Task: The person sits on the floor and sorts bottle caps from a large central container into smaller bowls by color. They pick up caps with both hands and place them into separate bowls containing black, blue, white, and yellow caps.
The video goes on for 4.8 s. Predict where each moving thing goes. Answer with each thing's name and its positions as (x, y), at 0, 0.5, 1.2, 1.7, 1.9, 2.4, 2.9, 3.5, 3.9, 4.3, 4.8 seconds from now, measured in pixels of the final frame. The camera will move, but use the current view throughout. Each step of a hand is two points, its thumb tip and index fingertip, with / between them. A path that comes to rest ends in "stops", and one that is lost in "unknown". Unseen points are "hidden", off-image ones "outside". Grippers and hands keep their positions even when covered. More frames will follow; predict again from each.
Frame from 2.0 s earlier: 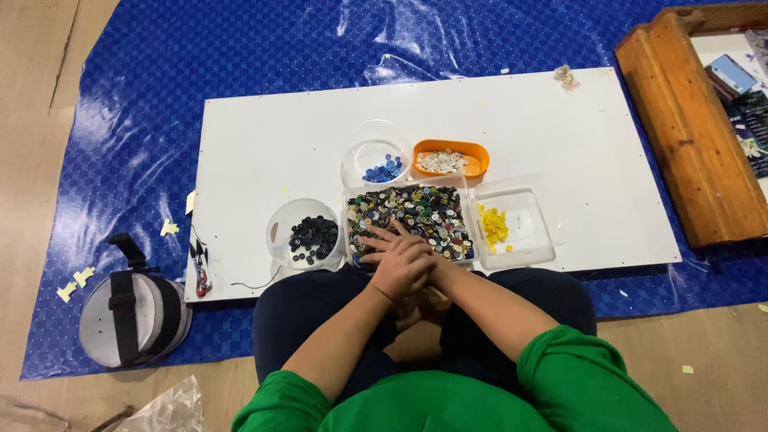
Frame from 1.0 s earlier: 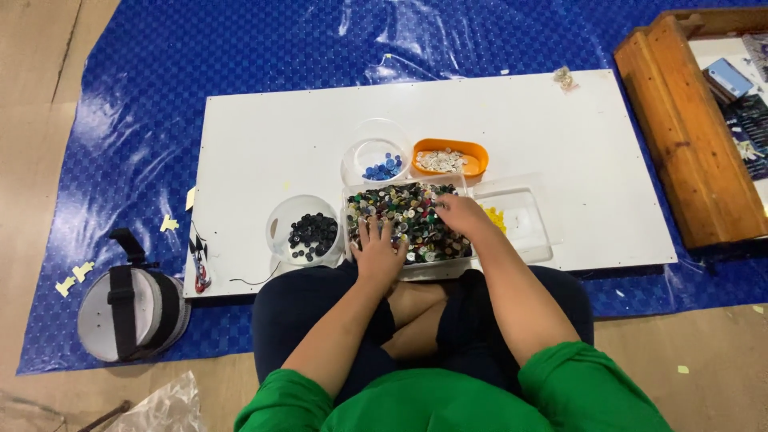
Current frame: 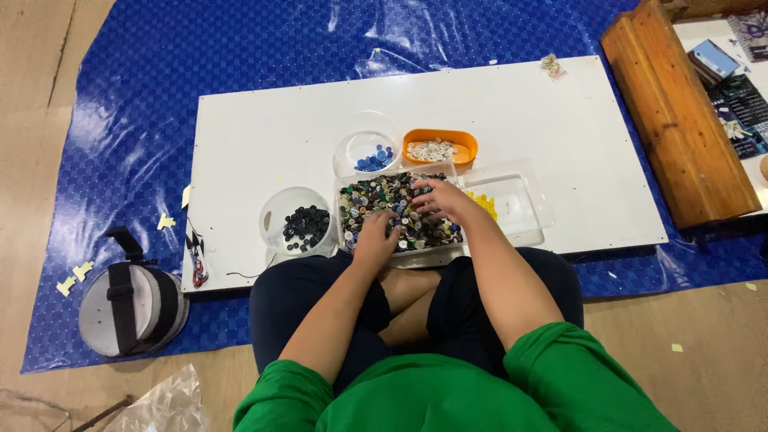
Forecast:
white button: hidden (427, 207) (425, 188) (448, 155) hidden hidden hidden hidden hidden hidden hidden
left hand: (399, 226)/(397, 215) (404, 239)/(401, 224) (402, 236)/(401, 225) (402, 233)/(403, 227) (402, 234)/(404, 226) (404, 238)/(404, 229) (374, 215)/(374, 229) (385, 224)/(380, 212) (385, 226)/(381, 212) (385, 226)/(380, 213) (393, 231)/(382, 206)
right hand: (423, 195)/(415, 188) (435, 218)/(433, 214) (425, 187)/(426, 187) (452, 155)/(449, 153) (445, 153)/(446, 149) (392, 215)/(389, 193) (386, 247)/(378, 226) (440, 193)/(440, 181) (438, 202)/(436, 191) (459, 188)/(451, 174) (399, 196)/(416, 176)

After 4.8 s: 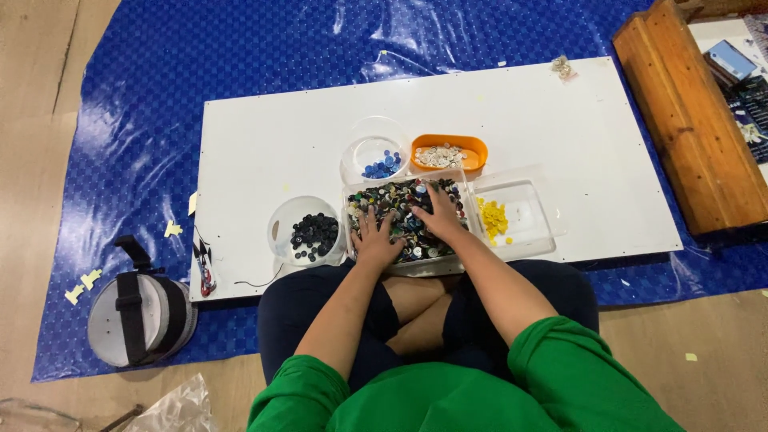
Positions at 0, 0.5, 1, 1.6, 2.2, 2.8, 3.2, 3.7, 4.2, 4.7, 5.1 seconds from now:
yellow button: hidden hidden hidden hidden (428, 196) (474, 202) (505, 206) stops
left hand: (404, 239)/(392, 213) (398, 239)/(380, 201) (400, 243)/(389, 208) (400, 242)/(391, 208) (401, 242)/(391, 209) (397, 243)/(386, 209) (387, 242)/(376, 207) (390, 240)/(384, 207) (390, 239)/(397, 224) (402, 249)/(395, 248) (398, 255)/(392, 235)
right hand: (410, 205)/(426, 183) (394, 234)/(380, 221) (419, 208)/(404, 205) (403, 202)/(401, 200) (429, 195)/(429, 192) (511, 190)/(532, 173) (418, 236)/(408, 225) (427, 230)/(420, 220) (429, 217)/(425, 205) (403, 257)/(396, 242) (421, 242)/(406, 226)

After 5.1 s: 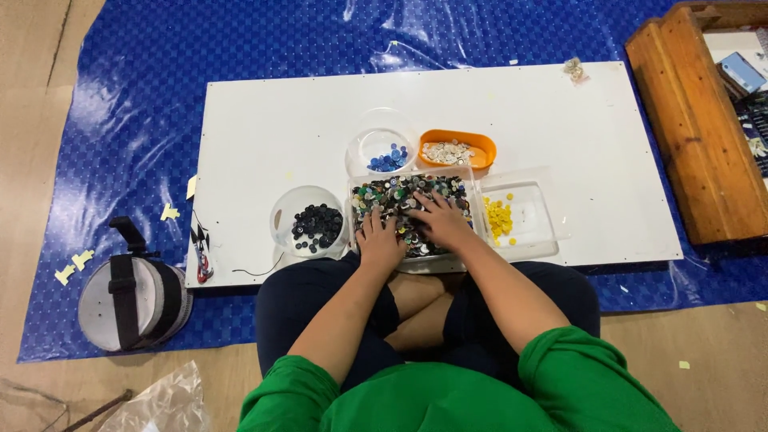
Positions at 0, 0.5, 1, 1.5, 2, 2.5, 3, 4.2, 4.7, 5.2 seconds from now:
white button: hidden hidden hidden hidden hidden (443, 189) (452, 154) hidden hidden hidden
left hand: (399, 242)/(393, 222) (400, 244)/(395, 223) (400, 243)/(398, 223) (399, 238)/(400, 227) (397, 237)/(399, 233) (399, 236)/(400, 233) (400, 237)/(400, 234) (383, 205)/(386, 200) (384, 212)/(385, 207) (405, 241)/(387, 210)
right hand: (422, 230)/(408, 214) (422, 209)/(422, 205) (425, 200)/(427, 196) (445, 184)/(440, 195) (449, 178)/(450, 178) (443, 188)/(445, 188) (462, 149)/(461, 153) (414, 235)/(405, 224) (444, 200)/(444, 183) (406, 237)/(400, 211)

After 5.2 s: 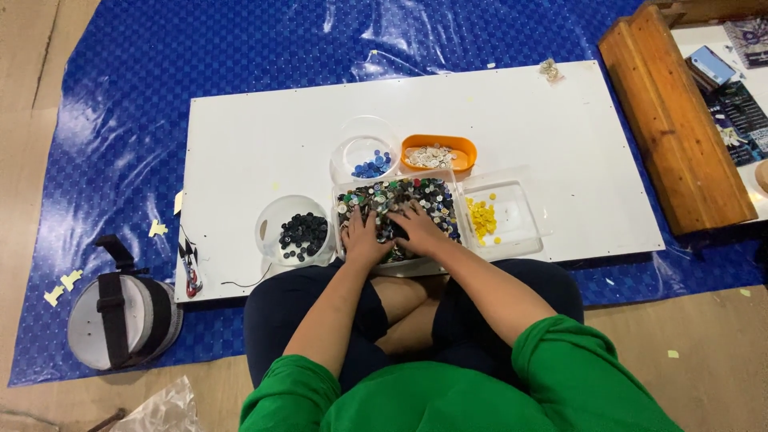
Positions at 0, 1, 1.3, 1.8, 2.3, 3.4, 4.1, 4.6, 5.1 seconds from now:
left hand: (393, 242)/(374, 213) (385, 237)/(379, 226) (380, 236)/(379, 225) (379, 229)/(381, 222) (366, 220)/(373, 221) (382, 235)/(382, 223) (386, 239)/(389, 225) (385, 239)/(388, 224) (405, 249)/(406, 232)
right hand: (393, 238)/(387, 213) (409, 241)/(410, 217) (410, 235)/(405, 219) (399, 222)/(392, 213) (391, 245)/(388, 232) (408, 231)/(415, 210) (412, 215)/(411, 218) (393, 223)/(396, 220) (434, 186)/(436, 188)

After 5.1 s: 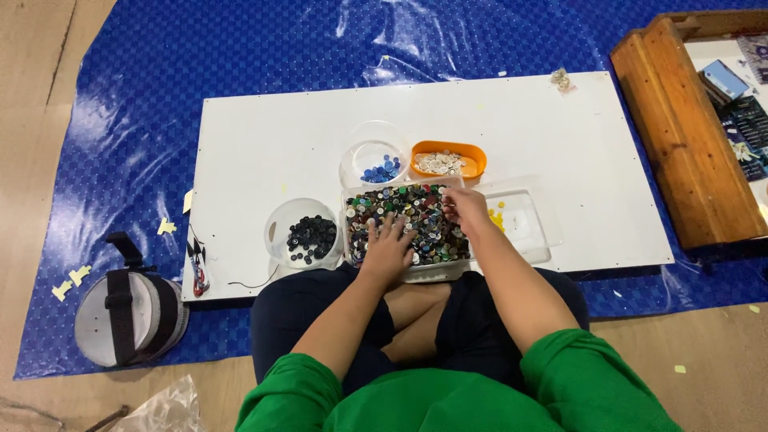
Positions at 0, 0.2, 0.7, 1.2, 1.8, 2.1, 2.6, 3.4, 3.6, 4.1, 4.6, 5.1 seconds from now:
white button: (443, 191) (449, 179) (446, 169) hidden hidden hidden hidden hidden hidden hidden hidden hidden
white button: hidden hidden hidden hidden hidden hidden hidden hidden hidden hidden (414, 206) (448, 172)
left hand: (414, 251)/(415, 234) (416, 256)/(421, 236) (414, 252)/(416, 245) (396, 232)/(395, 218) (399, 237)/(384, 212) (395, 242)/(387, 215) (391, 238)/(387, 224) (391, 232)/(390, 231) (391, 232)/(389, 232) (394, 231)/(393, 230) (401, 237)/(392, 215) (407, 249)/(394, 211)
right hand: (445, 189)/(447, 192) (449, 179)/(451, 185) (445, 168)/(450, 168) (430, 209)/(446, 190) (414, 214)/(429, 196) (399, 224)/(411, 203) (400, 233)/(389, 216) (409, 228)/(406, 224) (396, 239)/(397, 231) (401, 219)/(405, 228) (415, 205)/(417, 204) (447, 171)/(450, 174)

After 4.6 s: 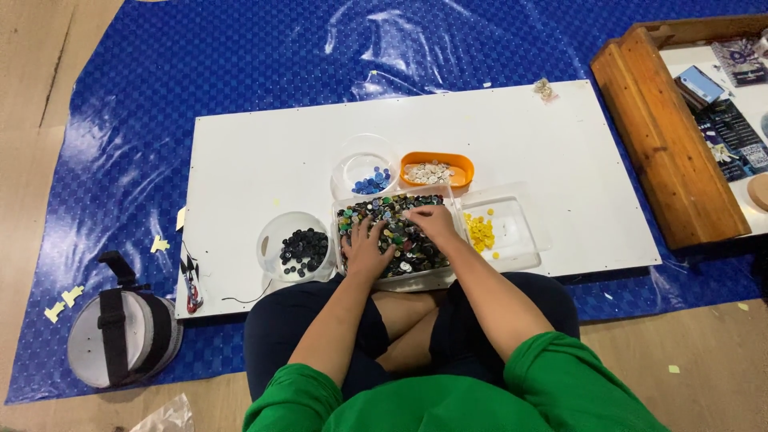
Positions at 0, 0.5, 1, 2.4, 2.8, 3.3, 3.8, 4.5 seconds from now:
white button: (406, 214) (438, 179) (431, 174) hidden hidden hidden hidden hidden
left hand: (394, 245)/(384, 223) (400, 256)/(386, 220) (394, 253)/(386, 230) (390, 233)/(390, 222) (387, 224)/(391, 217) (387, 223)/(385, 221) (387, 217)/(383, 220) (314, 250)/(313, 251)
right hand: (406, 212)/(408, 212) (437, 179)/(440, 181) (431, 173)/(434, 174) (431, 235)/(421, 223) (428, 236)/(421, 227) (427, 235)/(420, 226) (426, 236)/(420, 228) (385, 249)/(376, 230)

